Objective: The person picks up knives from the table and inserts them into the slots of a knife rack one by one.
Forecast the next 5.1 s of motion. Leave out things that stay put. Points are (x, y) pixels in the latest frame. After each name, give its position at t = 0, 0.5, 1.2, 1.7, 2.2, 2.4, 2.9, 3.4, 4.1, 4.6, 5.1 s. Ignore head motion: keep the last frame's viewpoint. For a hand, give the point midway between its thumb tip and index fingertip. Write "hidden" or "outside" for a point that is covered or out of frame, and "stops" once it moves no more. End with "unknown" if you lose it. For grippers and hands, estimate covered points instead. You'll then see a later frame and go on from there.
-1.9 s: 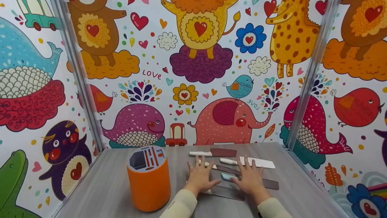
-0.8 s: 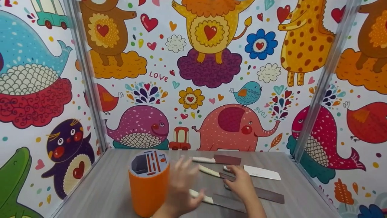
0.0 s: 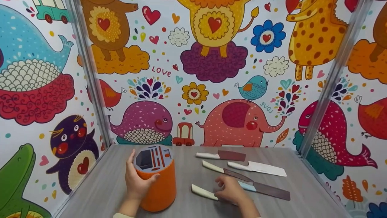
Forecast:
cream-handled cleaver with gray blade: (216, 197) (219, 197) (219, 198) (212, 189) (215, 179) (214, 178) (210, 178) (201, 182) (186, 193) (183, 190) (176, 183)
left hand: (147, 163) (148, 165) (151, 164) (151, 164) (151, 164) (151, 164) (148, 162) (164, 167) (186, 175) (184, 174) (175, 168)
right hand: (215, 192) (210, 198) (211, 198) (210, 192) (213, 179) (213, 176) (209, 174) (200, 180) (185, 190) (182, 189) (189, 179)

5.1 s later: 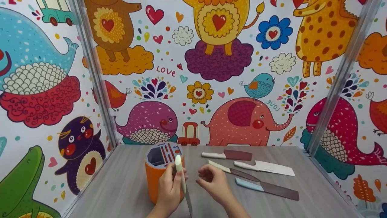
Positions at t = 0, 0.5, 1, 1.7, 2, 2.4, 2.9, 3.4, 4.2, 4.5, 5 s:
cream-handled cleaver with gray blade: (184, 185) (174, 184) (166, 173) (157, 138) (156, 130) (156, 127) (156, 122) (157, 129) (162, 143) (162, 146) (162, 147)
left hand: (181, 169) (169, 163) (162, 153) (154, 121) (153, 111) (154, 107) (158, 104) (157, 113) (161, 130) (160, 132) (162, 133)
right hand: (196, 179) (190, 172) (179, 177) stops

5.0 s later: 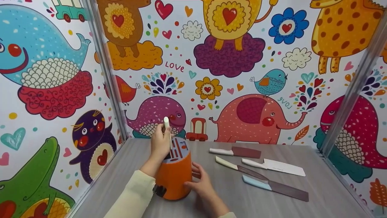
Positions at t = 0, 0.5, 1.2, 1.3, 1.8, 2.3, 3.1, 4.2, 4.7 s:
blue-handled knife: (274, 187) (274, 187) (274, 187) (274, 187) (274, 187) (274, 187) (274, 187) (272, 189) (258, 179)
left hand: (169, 128) (155, 136) (158, 161) (161, 161) stops
right hand: (188, 174) (187, 175) (187, 175) (187, 174) (189, 175) (218, 170) (256, 183) (259, 187) (250, 175)

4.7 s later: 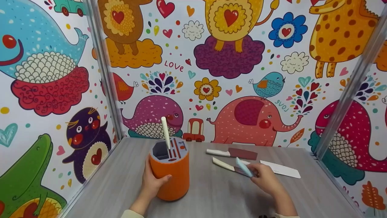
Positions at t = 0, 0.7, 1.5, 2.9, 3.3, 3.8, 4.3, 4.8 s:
blue-handled knife: (256, 180) (236, 170) (231, 170) (221, 175) (220, 175) (213, 174) (206, 168) (191, 163)
left hand: (160, 163) (161, 164) (158, 155) (221, 162) (221, 163) (216, 159) (207, 154) (189, 146)
right hand: (247, 176) (235, 162) (229, 163) (217, 168) (216, 169) (218, 168) (224, 154) (204, 162)

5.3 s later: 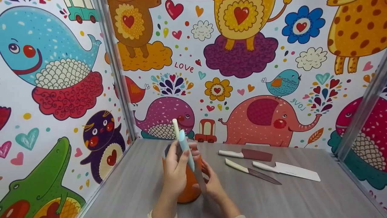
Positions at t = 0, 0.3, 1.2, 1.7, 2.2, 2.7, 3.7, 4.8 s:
blue-handled knife: (192, 165) (186, 162) (175, 139) (173, 134) (173, 133) (176, 140) (179, 150) (181, 154)
left hand: (189, 145) (179, 141) (170, 121) (169, 118) (173, 118) (174, 126) (177, 137) (168, 159)

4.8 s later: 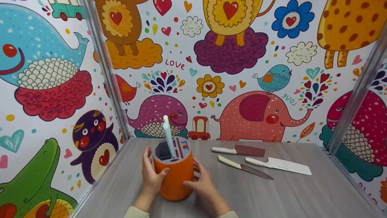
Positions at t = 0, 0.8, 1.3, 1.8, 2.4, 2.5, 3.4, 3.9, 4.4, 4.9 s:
cream-handled pointed knife: (244, 168) (244, 168) (244, 168) (244, 168) (243, 168) (243, 168) (242, 175) (240, 178) (235, 182) (232, 171)
right hand: (187, 169) (187, 170) (201, 167) (231, 164) (232, 170) (232, 172) (232, 178) (233, 177) (227, 181) (226, 168)

